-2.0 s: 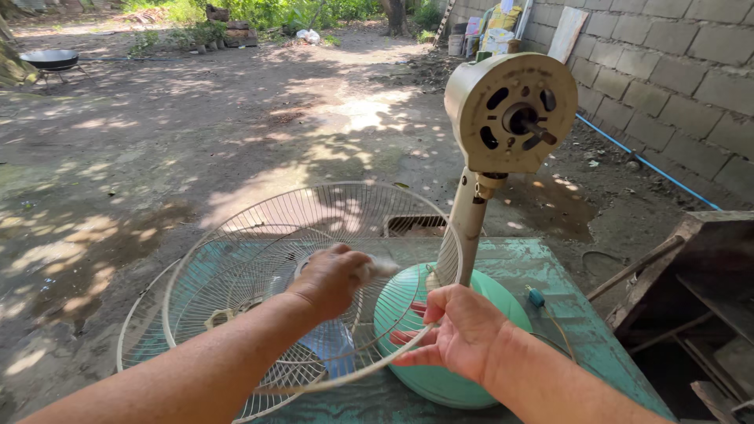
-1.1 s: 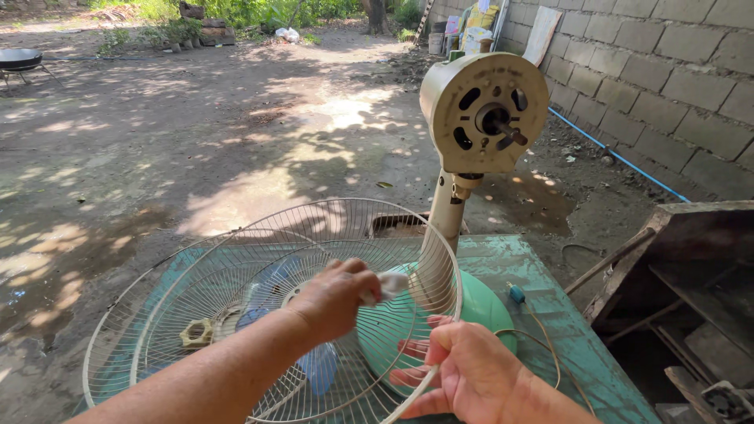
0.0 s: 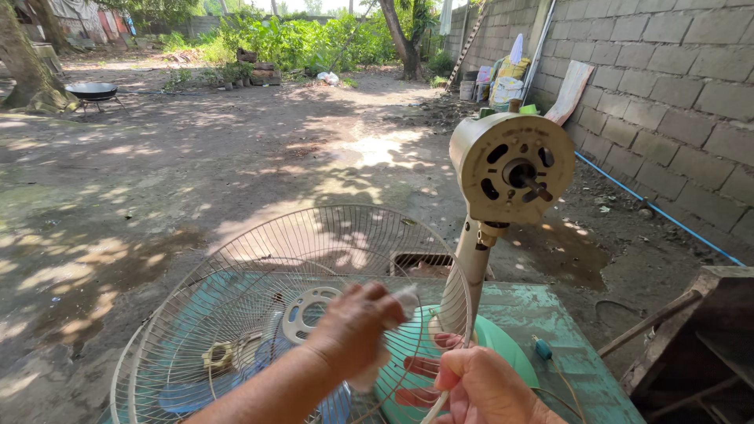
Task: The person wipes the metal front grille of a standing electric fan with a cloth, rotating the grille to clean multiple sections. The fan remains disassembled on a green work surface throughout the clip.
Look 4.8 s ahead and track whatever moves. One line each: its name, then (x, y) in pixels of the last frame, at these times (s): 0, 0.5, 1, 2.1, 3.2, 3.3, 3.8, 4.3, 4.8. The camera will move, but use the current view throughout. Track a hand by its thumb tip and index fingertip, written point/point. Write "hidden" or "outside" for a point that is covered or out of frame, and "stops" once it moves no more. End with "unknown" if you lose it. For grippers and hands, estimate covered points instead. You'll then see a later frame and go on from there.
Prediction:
round wire fan grille with slotted hub: (309, 316) (291, 314) (282, 325) (282, 326) (243, 281) (246, 281) (265, 276) (243, 246) (257, 271)
off-white cleaning cloth: (395, 312) (404, 284) (326, 273) (329, 307) (344, 320) (350, 313) (373, 322) (329, 359) (331, 403)
left hand: (368, 347)/(398, 321) (390, 314)/(407, 309) (335, 287)/(343, 288) (191, 378)/(181, 398) (160, 398)/(114, 346) (165, 397)/(120, 347) (183, 392)/(136, 333) (173, 370)/(117, 307) (175, 379)/(115, 329)
right hand: (444, 371)/(432, 340) (424, 354)/(415, 333) (427, 357)/(420, 334) (432, 326)/(464, 260) (363, 340)/(352, 322) (359, 327)/(351, 306) (372, 328)/(373, 310) (346, 386)/(321, 374) (369, 413)/(347, 407)

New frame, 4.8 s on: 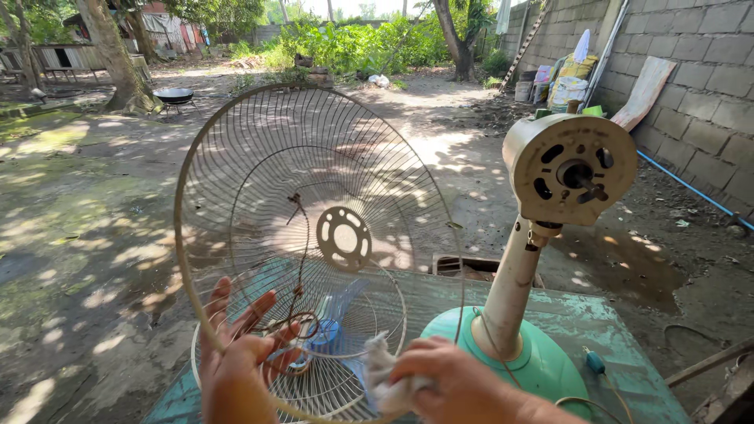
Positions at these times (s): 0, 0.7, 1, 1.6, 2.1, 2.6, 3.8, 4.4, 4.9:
round wire fan grille with slotted hub: (328, 247) (338, 245) (335, 243) (346, 286) (328, 281) (320, 277) (336, 273) (339, 276) (310, 250)
off-white cleaning cloth: (386, 375) (401, 360) (390, 349) (297, 327) (321, 299) (295, 309) (338, 249) (295, 271) (305, 334)
left hand: (260, 330)/(215, 283) (256, 324)/(226, 266) (265, 325)/(229, 268) (258, 338)/(238, 300) (233, 335)/(213, 302) (222, 335)/(204, 297) (240, 336)/(216, 291) (250, 329)/(223, 284) (223, 264)/(221, 261)
right hand: (421, 389)/(400, 379) (404, 388)/(405, 381) (389, 357)/(394, 345) (329, 359)/(296, 347) (340, 327)/(325, 315) (325, 333)/(314, 328) (339, 291)/(341, 286) (320, 289)/(312, 282) (315, 367)/(310, 328)

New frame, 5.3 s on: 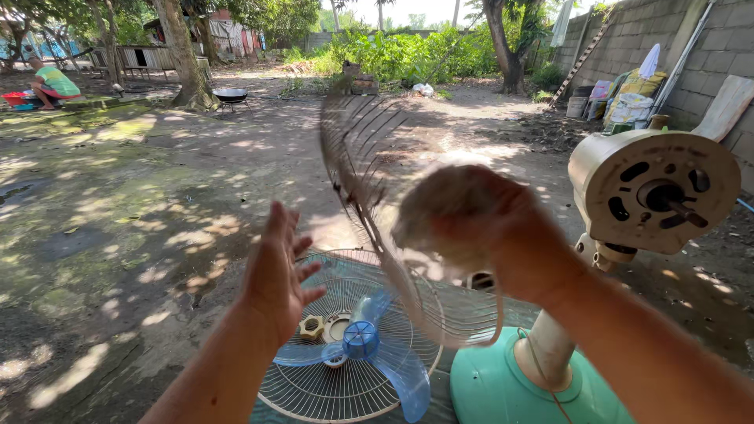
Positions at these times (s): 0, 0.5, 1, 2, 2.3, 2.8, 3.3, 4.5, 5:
round wire fan grille with slotted hub: (389, 247) (381, 268) (383, 328) (443, 312) (461, 301) (483, 300) (480, 293) (456, 307) (490, 290)
off-white cleaning cloth: (438, 218) (510, 274) (535, 330) (464, 278) (496, 273) (461, 191) (461, 167) (484, 286) (516, 161)
left hand: (274, 202)/(293, 220) (224, 316)/(248, 325) (242, 297)/(268, 306) (352, 237)/(381, 232) (379, 233)/(407, 225) (407, 217)/(435, 213) (411, 215)/(441, 213) (376, 226)/(403, 223) (442, 210)/(468, 208)
right hand: (441, 226)/(430, 208) (541, 256)/(515, 246) (527, 317)/(537, 309) (461, 299)/(459, 289) (502, 254)/(489, 248) (457, 199)/(455, 183) (460, 173)/(462, 166) (488, 289)/(481, 288) (509, 184)/(509, 173)

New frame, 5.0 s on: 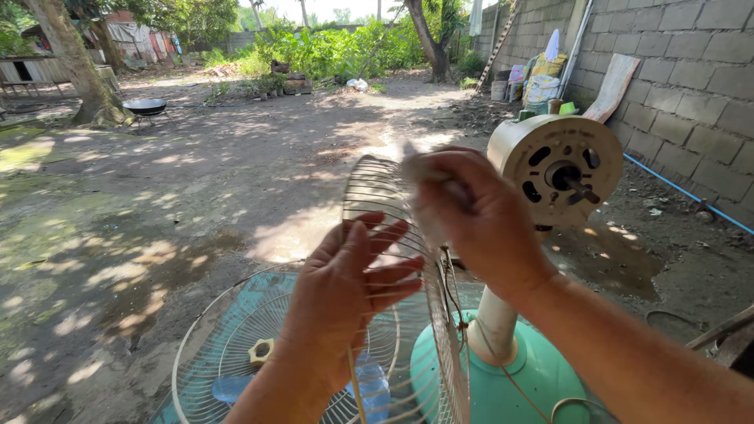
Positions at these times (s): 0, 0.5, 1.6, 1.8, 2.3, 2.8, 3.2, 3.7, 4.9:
round wire fan grille with slotted hub: (415, 300) (414, 291) (386, 304) (386, 305) (396, 299) (410, 284) (412, 295) (407, 309) (395, 310)
off-white cleaning cloth: (422, 168) (395, 147) (431, 259) (418, 245) (426, 230) (449, 153) (402, 215) (389, 198) (429, 224)
left hand: (357, 227)/(385, 219) (370, 233)/(398, 224) (323, 257)/(356, 240) (318, 259)/(353, 242) (340, 253)/(375, 241) (363, 257)/(396, 249) (380, 272)/(412, 271) (349, 283)/(391, 278) (322, 266)/(345, 306)
right hand: (419, 192)/(417, 181) (400, 164)/(397, 155) (411, 215)/(405, 184) (410, 245)/(401, 208) (408, 195)/(399, 182) (459, 123)/(446, 127) (411, 175)/(398, 183) (421, 179)/(406, 171) (421, 153)/(425, 159)

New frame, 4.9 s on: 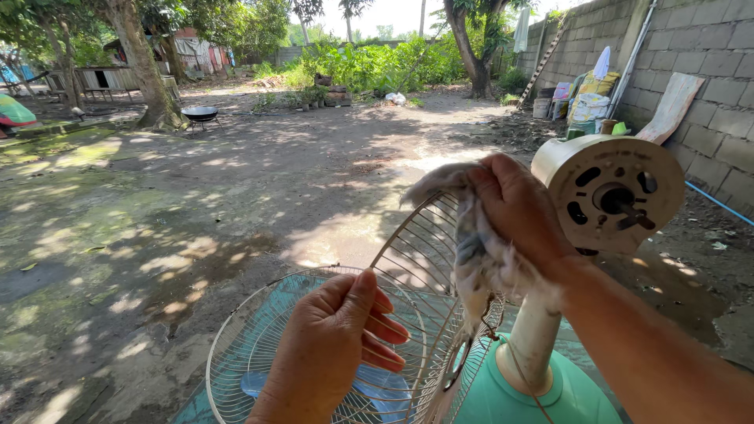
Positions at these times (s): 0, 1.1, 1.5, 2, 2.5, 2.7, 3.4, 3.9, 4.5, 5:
round wire fan grille with slotted hub: (436, 318) (421, 298) (444, 314) (438, 310) (439, 310) (439, 313) (421, 317) (442, 317) (446, 324) (439, 325)
off-white cleaning cloth: (474, 236) (531, 181) (460, 186) (513, 242) (512, 197) (512, 216) (497, 168) (441, 151) (504, 196) (461, 189)
left hand: (367, 267)/(386, 309) (329, 232)/(361, 274) (366, 254)/(390, 293) (355, 264)/(380, 303) (336, 239)/(363, 287) (350, 239)/(375, 282) (365, 227)/(391, 260) (379, 222)/(403, 254) (379, 221)/(399, 260) (377, 227)/(397, 269)
right hand: (471, 164)/(474, 170) (590, 115)/(554, 108) (481, 164)/(470, 151) (509, 160)/(492, 162) (529, 177)/(515, 175) (522, 183)/(514, 181) (473, 228)/(481, 226) (469, 185)/(478, 185) (505, 148)/(513, 153) (484, 162)/(492, 160)

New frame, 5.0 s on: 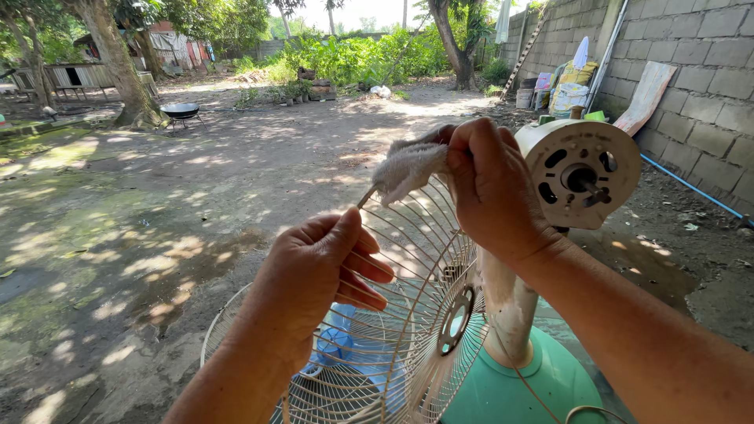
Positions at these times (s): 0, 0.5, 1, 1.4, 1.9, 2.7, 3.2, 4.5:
round wire fan grille with slotted hub: (412, 304) (398, 309) (382, 295) (358, 300) (526, 369) (602, 381) (634, 393) (563, 341)
off-white cleaning cloth: (430, 174) (437, 190) (514, 237) (529, 274) (649, 321) (722, 330) (595, 246) (666, 266)
left hand: (349, 213)/(371, 253) (327, 211)/(346, 251) (311, 185)/(319, 228) (279, 182)/(291, 225) (429, 229)/(436, 268) (512, 249)/(517, 293) (594, 253)/(589, 289) (596, 159)/(605, 122)
right hand: (451, 147)/(457, 145) (472, 159)/(476, 161) (517, 155)/(522, 158) (554, 162)/(555, 167) (651, 199)/(656, 202) (731, 219)/(745, 219) (596, 233)/(615, 221) outside

